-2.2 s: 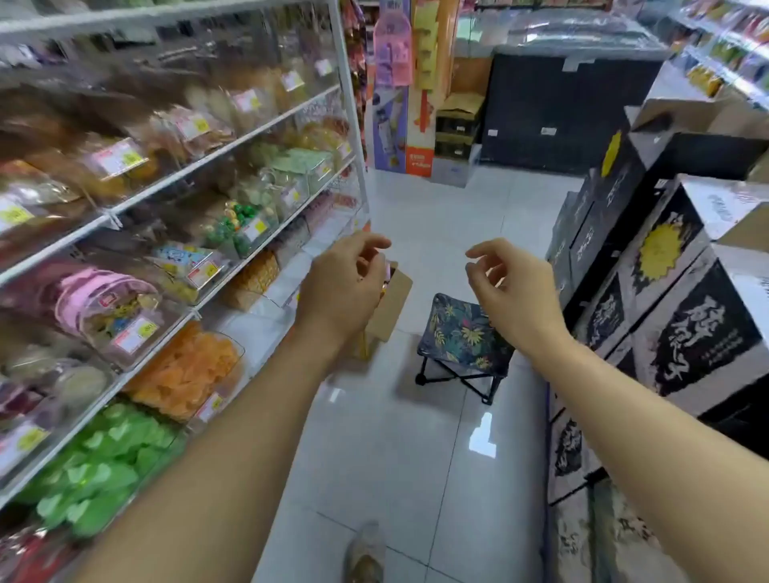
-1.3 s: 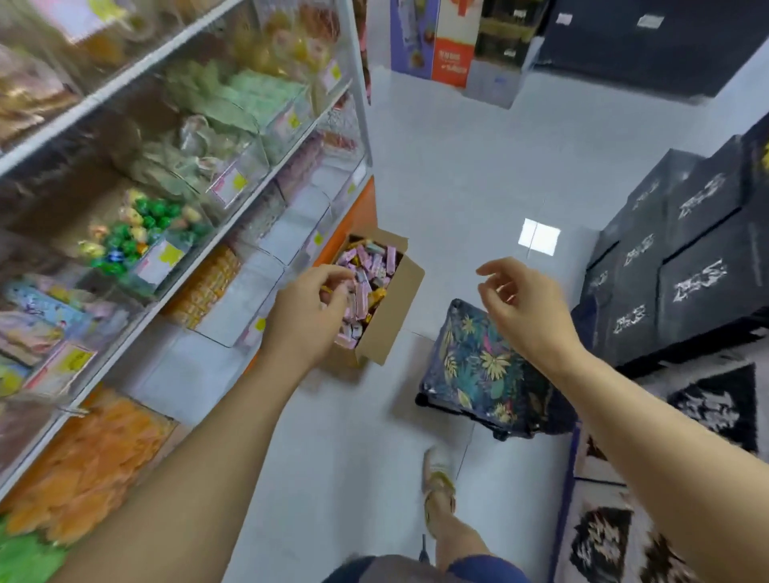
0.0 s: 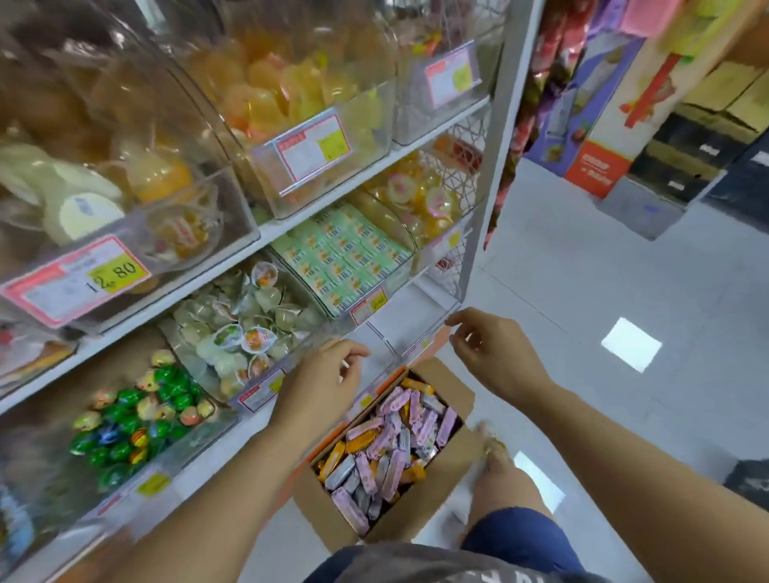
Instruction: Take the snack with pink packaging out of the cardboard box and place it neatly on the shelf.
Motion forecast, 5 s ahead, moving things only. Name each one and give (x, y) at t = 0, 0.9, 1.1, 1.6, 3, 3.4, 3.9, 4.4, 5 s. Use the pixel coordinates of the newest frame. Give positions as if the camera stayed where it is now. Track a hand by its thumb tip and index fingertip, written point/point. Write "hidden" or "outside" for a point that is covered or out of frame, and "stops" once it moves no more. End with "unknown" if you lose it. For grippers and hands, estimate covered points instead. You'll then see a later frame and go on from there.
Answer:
pink snack packet: hidden (382, 440) (382, 440) (398, 435) (411, 445) (409, 465) (415, 468) (414, 452) (396, 419)
pink snack packet: hidden (393, 470) (393, 470) (399, 476) (390, 472) (402, 479) (408, 475) (407, 466) (391, 431)
pink snack packet: hidden hidden hidden hidden hidden hidden (376, 495) (367, 479) (379, 441)
left hand: (355, 357)/(370, 353) (366, 447)/(369, 436) (372, 459)/(372, 450) (403, 462)/(389, 447) (376, 459)/(378, 448) (397, 465)/(394, 452) (379, 467)/(374, 457) (374, 472)/(362, 455) (373, 422)/(362, 405)
right hand: (456, 332)/(444, 322) (405, 419)/(397, 412) (392, 436)/(379, 421) (404, 435)/(394, 421) (405, 442)/(394, 429) (405, 457)/(388, 437) (401, 457)/(396, 449) (402, 447)/(394, 438) (384, 409)/(372, 396)

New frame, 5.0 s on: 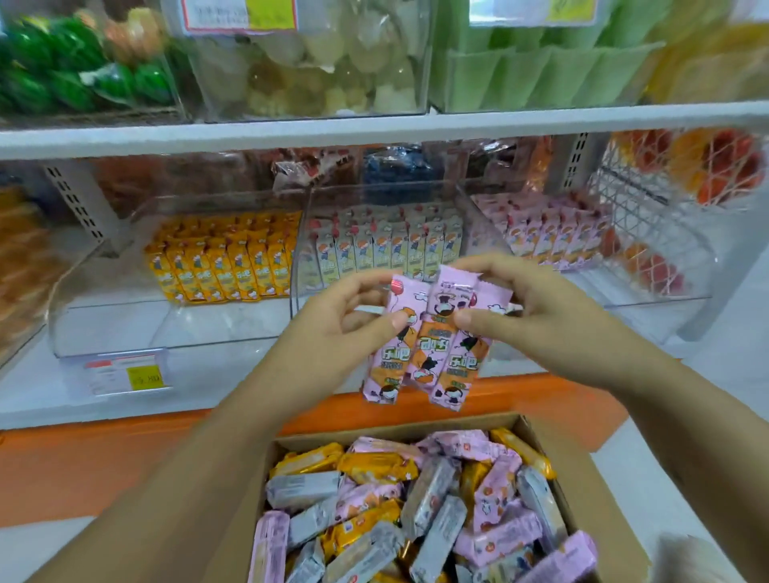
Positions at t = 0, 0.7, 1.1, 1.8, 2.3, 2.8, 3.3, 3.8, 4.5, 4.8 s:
pink snack packet: (469, 349) (664, 271) (766, 271) (638, 252) (614, 276) (621, 275) (624, 278) (607, 257) stops
pink snack packet: (440, 327) (661, 233) (671, 233) (611, 261) (593, 273) (605, 276) (605, 280) (594, 256) (591, 247) (587, 249)
pink snack packet: (394, 340) (555, 309) (597, 290) (591, 236) (567, 263) (579, 285) (576, 291) (572, 268) (565, 267) (578, 262)
left hand: (408, 316)/(405, 272) (552, 278)/(540, 229) (608, 264)/(598, 253) (604, 240)/(594, 238) (586, 250)/(586, 243) (601, 271)/(598, 234) (608, 256)/(601, 232) (603, 234)/(594, 216) (607, 239)/(577, 206) (610, 240)/(585, 205)
right hand: (451, 310)/(437, 269) (646, 249)/(672, 216) (746, 254)/outside (619, 243)/(610, 211) (602, 263)/(592, 235) (612, 256)/(607, 225) (636, 257)/(610, 208) (680, 259)/(660, 228) (664, 256)/(648, 228) (680, 263)/(669, 232)

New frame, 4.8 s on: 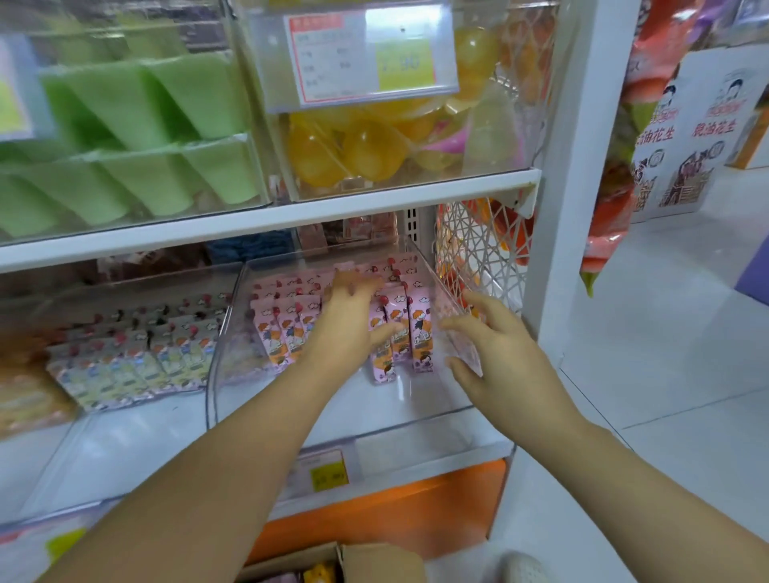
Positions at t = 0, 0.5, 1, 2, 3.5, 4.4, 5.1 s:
pink snack packet: outside outside outside outside (92, 562) (336, 337) (331, 340)
pink snack packet: hidden hidden hidden outside (117, 571) (323, 351) (308, 347)
pink snack packet: hidden outside outside outside (227, 460) (360, 341) (356, 344)
left hand: (402, 322)/(380, 279) outside/(227, 571) outside outside (112, 503)/(130, 427) (319, 324)/(323, 293) (243, 453)/(272, 431)
right hand: (451, 357)/(437, 319) outside/(300, 561) outside outside (244, 503)/(227, 485) (374, 320)/(347, 293) (319, 453)/(290, 422)

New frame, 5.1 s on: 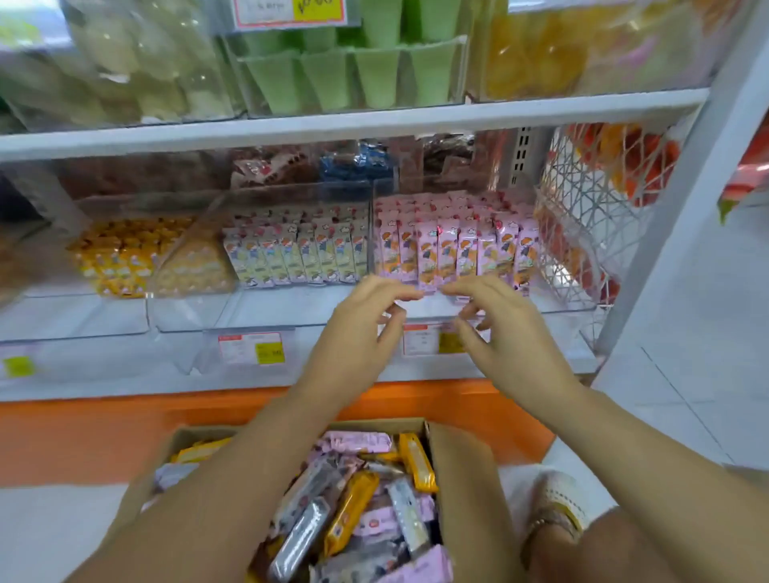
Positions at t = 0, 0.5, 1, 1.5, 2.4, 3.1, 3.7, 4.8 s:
pink snack packet: (417, 569) (417, 569) (394, 489) (413, 427) (337, 393) (204, 428) (243, 432) (422, 260)
pink snack packet: (357, 442) (357, 442) (357, 442) (357, 444) (313, 438) (153, 458) (190, 463) (397, 261)
pink snack packet: (275, 451) (275, 451) (275, 451) (275, 451) hidden (270, 448) (287, 433) (459, 252)
left hand: (401, 305)/(423, 293) (292, 502)/(301, 485) (305, 485)/(309, 467) (348, 444)/(346, 423) (291, 401)/(296, 371) (159, 429)/(161, 399) (207, 435)/(211, 397) (418, 247)/(418, 217)
right hand: (455, 317)/(437, 289) (420, 563)/(429, 538) (402, 498)/(390, 476) (409, 423)/(406, 412) (350, 426)/(345, 401) (303, 456)/(299, 430) (330, 395)/(312, 412) (454, 249)/(450, 219)

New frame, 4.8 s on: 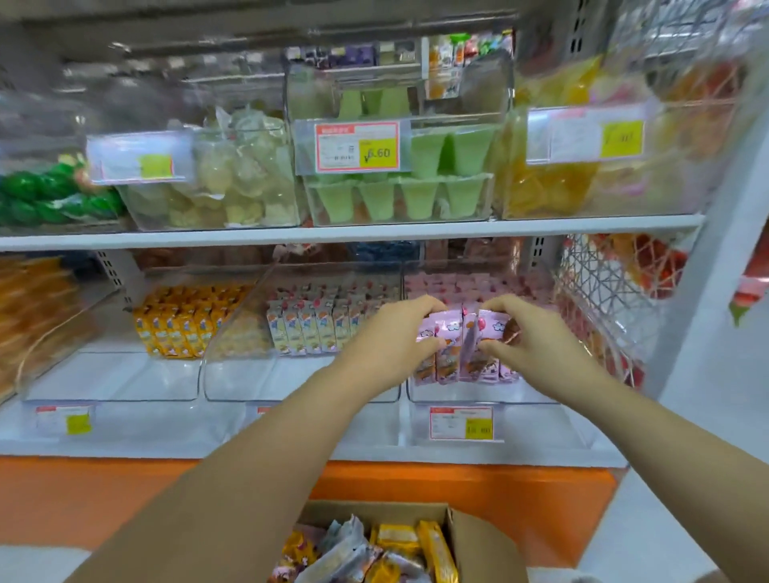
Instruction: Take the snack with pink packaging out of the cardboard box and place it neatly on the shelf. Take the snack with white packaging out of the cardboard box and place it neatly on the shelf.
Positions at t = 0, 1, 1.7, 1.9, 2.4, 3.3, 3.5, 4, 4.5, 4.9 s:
pink snack packet: (448, 345) (467, 348) (436, 349) (436, 352) (434, 348) (422, 349) stops
pink snack packet: (427, 350) (452, 344) (427, 339) (427, 340) (424, 339) hidden hidden hidden hidden hidden
pink snack packet: (484, 344) (497, 348) (466, 344) (465, 347) (466, 344) (438, 340) (436, 340) hidden hidden hidden
white snack packet: outside outside outside outside outside outside outside outside outside (416, 551)
white snack packet: (322, 579) (322, 579) (322, 579) (322, 579) (322, 579) (322, 579) (322, 579) (322, 579) (337, 561) (336, 564)
left hand: (446, 337)/(446, 309) (429, 325)/(445, 323) (421, 315)/(431, 311) (424, 323)/(429, 318) (426, 312)/(424, 300) (414, 307)/(421, 295) (400, 322)/(412, 314) (307, 529)/(322, 515) outside/(319, 551) outside/(332, 541)
right hand: (479, 340)/(475, 312) (494, 336)/(485, 315) (467, 329)/(454, 309) (461, 331)/(444, 302) (462, 332)/(453, 303) (424, 335)/(421, 298) (431, 341)/(426, 319) (399, 559)/(387, 527) outside (413, 544)/(402, 508)

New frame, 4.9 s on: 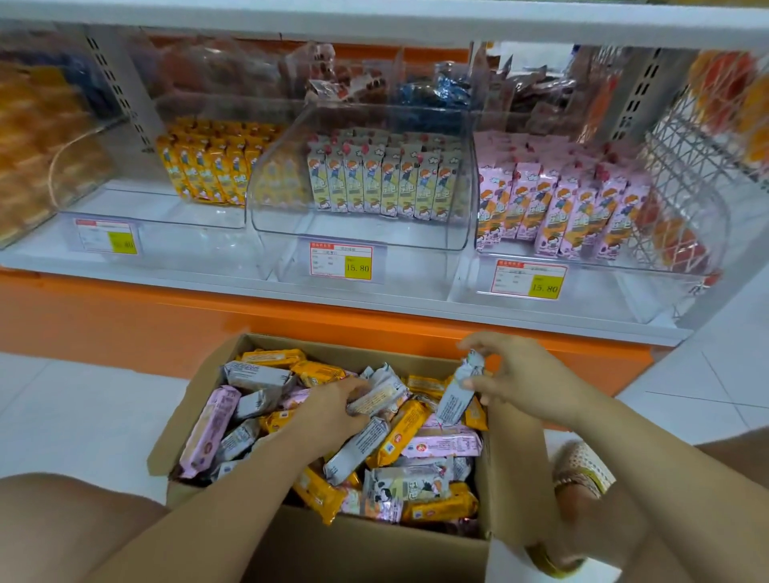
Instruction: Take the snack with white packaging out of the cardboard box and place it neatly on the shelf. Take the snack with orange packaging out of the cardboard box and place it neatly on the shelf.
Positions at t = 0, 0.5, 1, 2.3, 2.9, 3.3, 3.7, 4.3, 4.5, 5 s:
white snack packet: (459, 389) (455, 337) (483, 311) (427, 141) (444, 203) stops
white snack packet: (376, 396) (368, 356) (449, 336) (401, 157) (423, 205) (421, 197) stops
orange snack packet: (427, 386) (427, 386) (427, 386) (427, 386) (427, 386) (427, 386) (427, 386) (423, 394) (405, 359) (324, 256)
orange snack packet: (318, 374) (318, 374) (318, 374) (318, 374) (318, 374) (318, 374) (342, 383) (337, 360) (342, 346) (277, 262)
left hand: (368, 409)/(373, 378) (342, 339)/(365, 346) (447, 298)/(440, 271) (406, 141)/(405, 122) (442, 188)/(427, 145) (400, 212)/(412, 189) (340, 393)/(354, 359) (345, 363)/(345, 342) (348, 328)/(344, 301) (255, 224)/(261, 208)
right hand: (461, 382)/(451, 353) (465, 337)/(468, 319) (479, 337)/(486, 309) (479, 202)/(471, 166) (465, 206)/(459, 175) (450, 244)/(439, 238) (431, 418)/(410, 382) (435, 397)/(425, 377) (416, 367)/(408, 360) (309, 269)/(292, 229)

